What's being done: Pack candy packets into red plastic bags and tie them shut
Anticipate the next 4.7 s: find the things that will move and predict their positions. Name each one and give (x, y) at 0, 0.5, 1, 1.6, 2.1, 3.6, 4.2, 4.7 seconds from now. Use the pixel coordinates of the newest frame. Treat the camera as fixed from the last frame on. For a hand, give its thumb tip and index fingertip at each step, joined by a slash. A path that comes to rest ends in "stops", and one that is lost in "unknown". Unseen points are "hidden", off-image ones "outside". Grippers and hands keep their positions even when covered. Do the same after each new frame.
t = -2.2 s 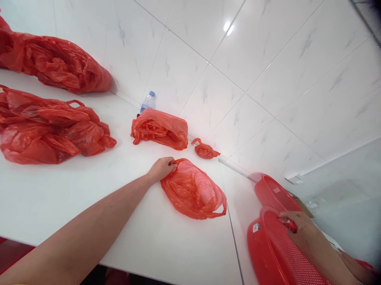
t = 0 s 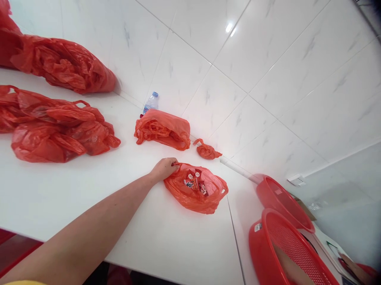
red plastic bag: (195, 190) (195, 190) (195, 190) (194, 189) (204, 178) (196, 182) (203, 173) (201, 183)
left hand: (178, 166)/(176, 169) (179, 166)/(176, 169) (178, 167)/(176, 170) (178, 166)/(176, 169) (179, 154)/(179, 159) (183, 158)/(184, 160) (186, 154)/(192, 154) (193, 175)/(192, 168)

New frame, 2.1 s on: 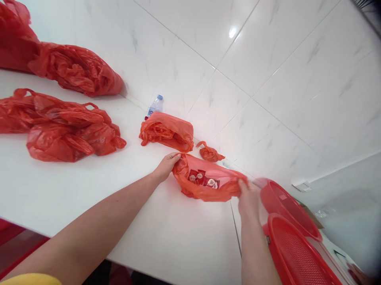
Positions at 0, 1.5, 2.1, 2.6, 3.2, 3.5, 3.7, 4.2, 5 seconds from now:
red plastic bag: (207, 180) (199, 184) (205, 175) (204, 185) (206, 180) (207, 184) (207, 189) (204, 198) (205, 202)
left hand: (182, 155)/(182, 161) (186, 159)/(187, 161) (190, 156)/(195, 156) (196, 176)/(195, 169) (194, 165)/(193, 161) (195, 169)/(194, 166) (193, 164)/(193, 162) (192, 164)/(194, 169) (208, 188)/(207, 185)

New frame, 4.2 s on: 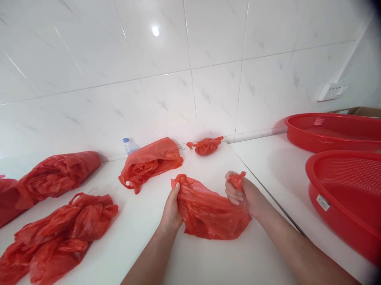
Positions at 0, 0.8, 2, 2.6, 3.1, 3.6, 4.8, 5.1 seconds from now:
red plastic bag: (210, 212) (213, 217) (217, 224) (214, 227) (213, 231) (213, 231) (224, 195) (223, 204)
left hand: (180, 184)/(186, 185) (207, 199)/(206, 194) (204, 198)/(208, 200) (200, 193)/(199, 201) (209, 204)/(201, 204) (209, 204)/(202, 206) (194, 195)/(193, 199) (218, 216)/(208, 186)
right hand: (230, 180)/(230, 183) (221, 180)/(220, 186) (216, 186)/(211, 197) (214, 207)/(204, 186) (213, 202)/(214, 204) (215, 199)/(214, 199) (246, 176)/(242, 174) (222, 187)/(221, 187)

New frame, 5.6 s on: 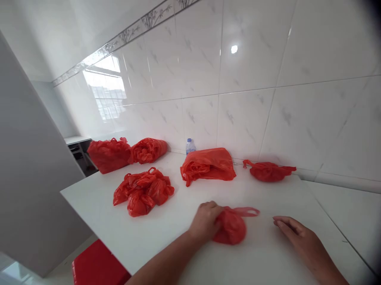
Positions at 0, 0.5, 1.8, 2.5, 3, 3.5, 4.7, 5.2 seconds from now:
red plastic bag: (229, 226) (169, 206) (168, 201) stops
bundle of spare red plastic bags: (208, 165) (208, 165) (220, 169) (217, 163) (227, 160) (228, 162) (223, 164) (213, 160)
red plastic bag: hidden hidden hidden (249, 182) (253, 183) hidden (264, 203) (255, 202)
left hand: (217, 222)/(227, 217) (163, 209)/(172, 199) (231, 204)/(238, 199) (214, 176)/(215, 164) (229, 189)/(235, 180) (222, 179)/(220, 165) (251, 184)/(249, 183) (239, 175)/(237, 175)
right hand: (278, 221)/(275, 220) (275, 224)/(269, 223) (237, 198)/(231, 187) (271, 184)/(276, 192) (297, 181)/(290, 185) unknown

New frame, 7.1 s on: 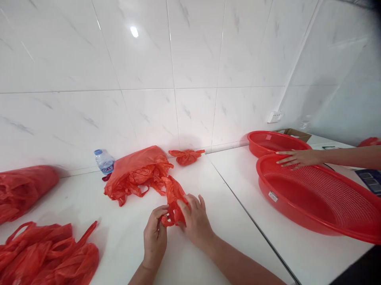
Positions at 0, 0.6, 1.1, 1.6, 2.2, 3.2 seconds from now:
red plastic bag: (175, 200) (186, 193) (179, 207) (186, 206) (174, 202) (177, 206)
left hand: (163, 218)/(168, 213) (142, 207)/(145, 206) (150, 208)/(154, 208) (164, 216)/(173, 209) (151, 211)/(153, 209) (182, 218)/(189, 216)
right hand: (183, 219)/(178, 203) (209, 189)/(208, 190) (201, 193)/(202, 199) (210, 187)/(211, 193) (210, 186)/(212, 179) unknown

